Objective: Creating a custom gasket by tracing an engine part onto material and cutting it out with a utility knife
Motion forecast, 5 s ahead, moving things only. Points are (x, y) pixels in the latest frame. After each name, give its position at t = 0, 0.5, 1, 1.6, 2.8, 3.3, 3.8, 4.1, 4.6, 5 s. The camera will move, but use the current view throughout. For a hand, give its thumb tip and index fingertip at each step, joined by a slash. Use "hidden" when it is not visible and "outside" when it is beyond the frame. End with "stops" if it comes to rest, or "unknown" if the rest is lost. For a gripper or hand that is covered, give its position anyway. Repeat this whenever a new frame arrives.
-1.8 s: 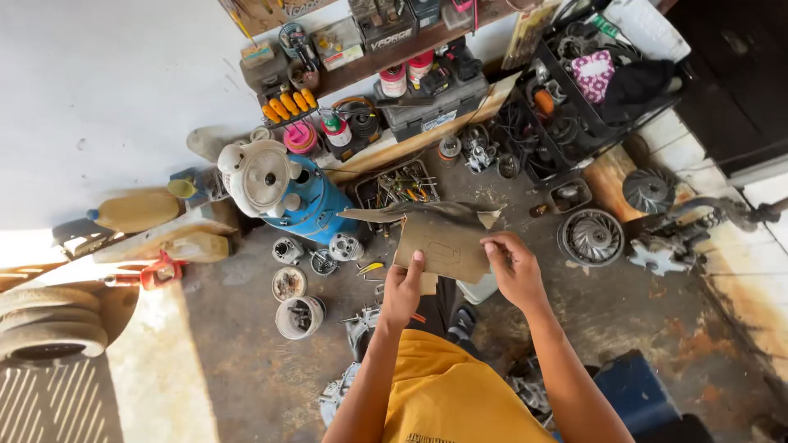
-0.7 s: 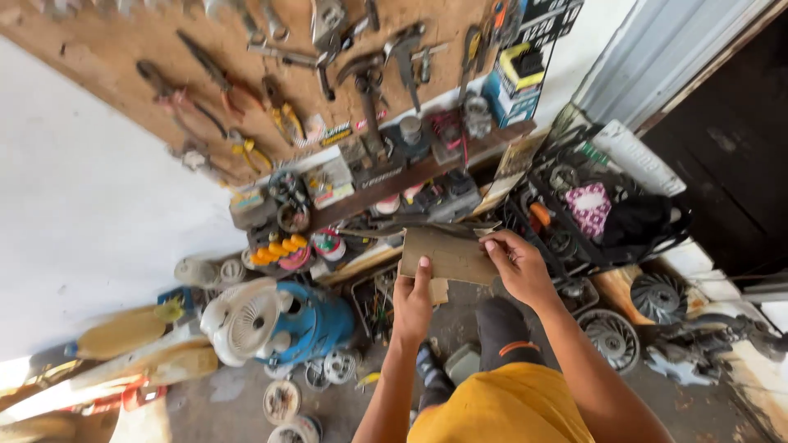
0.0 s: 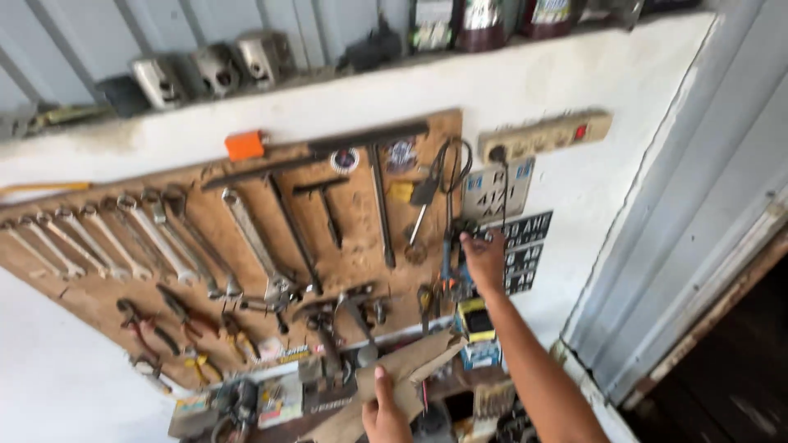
tan gasket paper sheet: (394, 384) (377, 376) outside outside outside outside outside outside outside outside
black-handled scissors: (469, 234) (465, 231) (391, 354) outside outside outside outside outside outside outside
left hand: (377, 375)/(395, 390) (368, 356)/(387, 368) outside outside outside outside outside outside outside outside
right hand: (464, 238)/(487, 229) (467, 233)/(479, 231) (463, 307)/(471, 314) outside outside outside outside outside outside outside

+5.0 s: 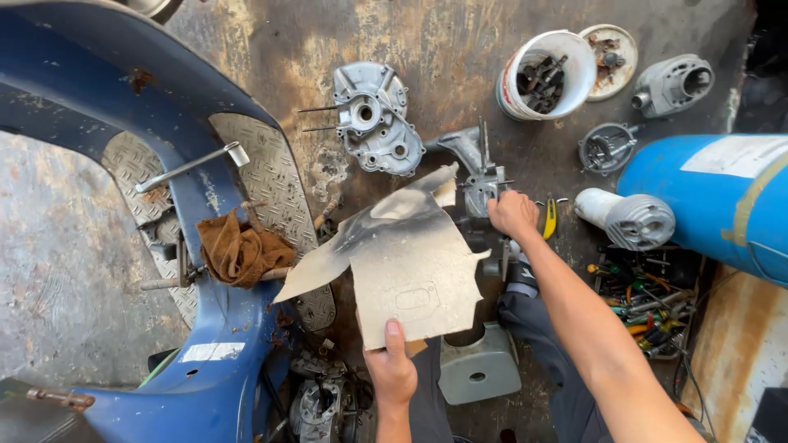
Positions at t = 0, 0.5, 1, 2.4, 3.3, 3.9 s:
tan gasket paper sheet: (400, 252) (407, 246) (415, 212) (432, 271) (566, 253) (562, 247)
black-handled scissors: (506, 252) (521, 220) (489, 163) (478, 232) (533, 273) (577, 305)
grey crankcase half with long arm: (483, 182) (493, 152) (470, 107) (469, 231) (480, 273) (480, 273)
small square metal housing: hidden hidden hidden hidden (432, 255) (421, 206)
left hand: (393, 326)/(384, 297) (406, 312)/(388, 278) (409, 240)/(387, 207) (426, 283)/(402, 249) (443, 270)/(433, 235) (424, 218)/(419, 188)
right hand: (496, 204)/(505, 215) (504, 170)/(519, 181) (485, 114)/(493, 125) (499, 184)/(487, 185) (627, 265)/(619, 248) (597, 254)/(594, 240)

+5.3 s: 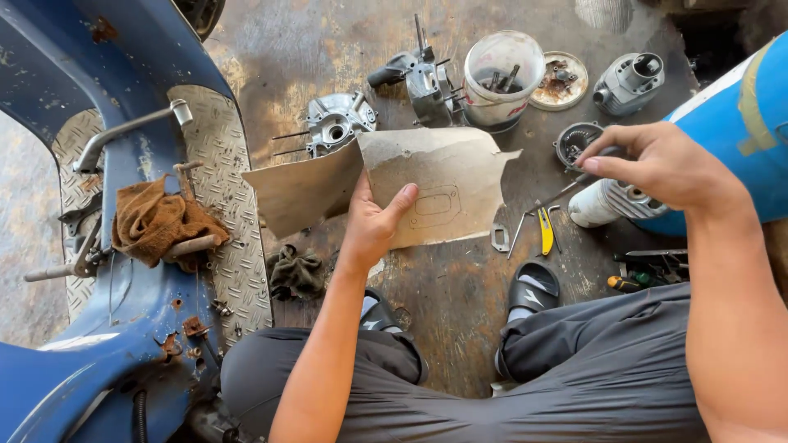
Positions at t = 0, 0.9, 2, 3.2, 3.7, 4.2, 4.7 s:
tan gasket paper sheet: (406, 185) (387, 153) (379, 146) (378, 112) (456, 128) (396, 42) (351, 11)
black-handled scissors: (579, 180) (514, 210) (458, 261) (533, 174) (560, 187) (494, 157) (440, 133)
grey crankcase half with long arm: (425, 86) (425, 86) (425, 86) (425, 86) (425, 86) (425, 86) (401, 63)
left hand: (415, 192)/(403, 162) (382, 174)/(362, 152) (368, 176)/(347, 154) (375, 119)/(347, 87) (436, 126)/(412, 92) (403, 23)/outside (350, 22)/outside
right hand: (590, 167)/(584, 165) (536, 220)/(532, 211) (462, 306)/(450, 267) (517, 201)/(530, 174) (546, 195)/(546, 204) (478, 164)/(479, 160) (423, 130)/(448, 107)

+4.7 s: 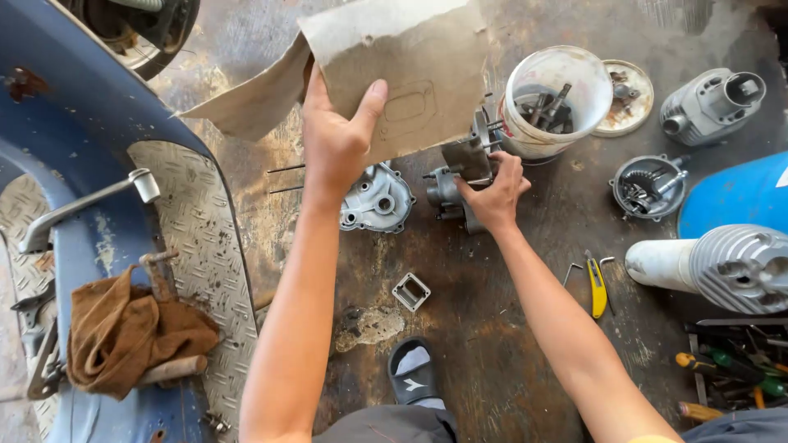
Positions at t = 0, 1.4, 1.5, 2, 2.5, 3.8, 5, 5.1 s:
tan gasket paper sheet: (382, 74) (404, 178) (414, 185) (485, 263) (528, 274) (460, 345) (419, 305) (414, 298)
black-handled scissors: (480, 182) hidden hidden (424, 280) (573, 196) (566, 282) (506, 260) (503, 252)
grey crankcase half with long arm: (465, 172) (463, 191) (467, 189) (483, 187) (500, 185) stops
small square metal housing: (411, 292) (411, 292) (411, 292) (433, 280) (589, 204) stops
left hand: (380, 89)/(353, 46) (391, 146)/(368, 117) (400, 154)/(372, 120) (442, 236)/(425, 196) (441, 280)/(427, 252) (416, 312)/(415, 322) (387, 285)/(363, 291) (437, 286)/(432, 276)
right hand: (458, 176)/(491, 151) (488, 135)/(489, 118) (480, 146)/(498, 121) (419, 287)/(439, 267) (564, 198)/(601, 198) (531, 286)/(533, 282) (496, 266)/(498, 259) (496, 261)/(498, 255)

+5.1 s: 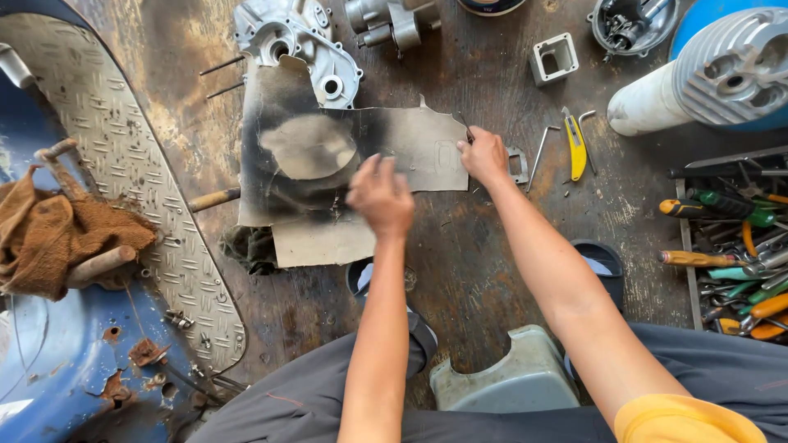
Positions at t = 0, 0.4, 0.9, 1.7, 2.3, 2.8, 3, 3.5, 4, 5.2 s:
tan gasket paper sheet: (339, 162) (343, 162) (361, 174) (384, 212) stops
black-handled scissors: (469, 134) (490, 129) (487, 134) (496, 160) stops
left hand: (394, 175)/(387, 164) (436, 190)/(430, 166) (445, 189)/(439, 169) (501, 189)/(485, 170) (632, 248)/(627, 206) (748, 277)/(755, 220) outside outside (762, 325)/(771, 278) (743, 319)/(754, 277)
right hand: (463, 147)/(466, 141) (482, 155)/(497, 133) (482, 169)/(492, 156) (533, 197)/(539, 184) (680, 252)/(677, 223) outside outside outside outside outside

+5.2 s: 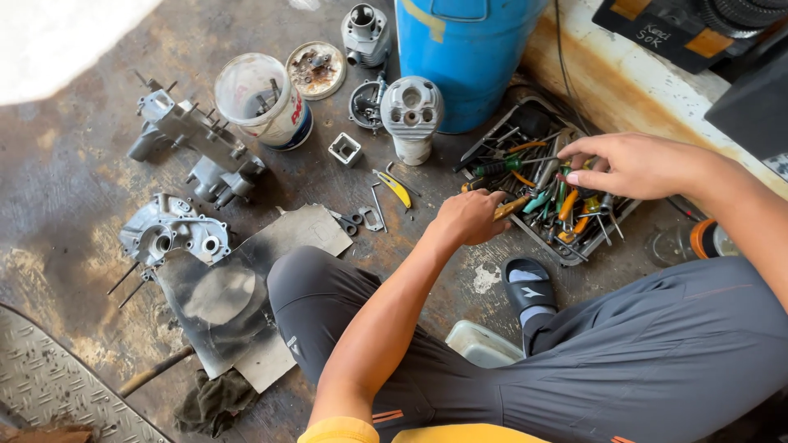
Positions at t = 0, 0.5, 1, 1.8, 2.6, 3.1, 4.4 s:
round grey pump part with wire: (726, 241) (726, 241) (726, 241) (723, 216) (660, 219) (639, 248) (678, 241)
orange jar lid: (701, 239) (701, 239) (701, 239) hidden (694, 268) (676, 287) (666, 329)
clear jar of small metal bits: (675, 245) (675, 245) (675, 245) hidden (671, 276) (655, 294) (671, 285)
left hand: (505, 225)/(498, 199) (579, 171)/(589, 148) outside (726, 248)/(687, 197) (654, 253)/(628, 204) (616, 263)/(620, 223) (655, 266)/(664, 270)
right hand: (578, 181)/(568, 162) (704, 170)/(688, 128) outside (693, 236)/(769, 223) (656, 276)/(725, 269) (641, 293)/(711, 282) (690, 321)/(699, 316)

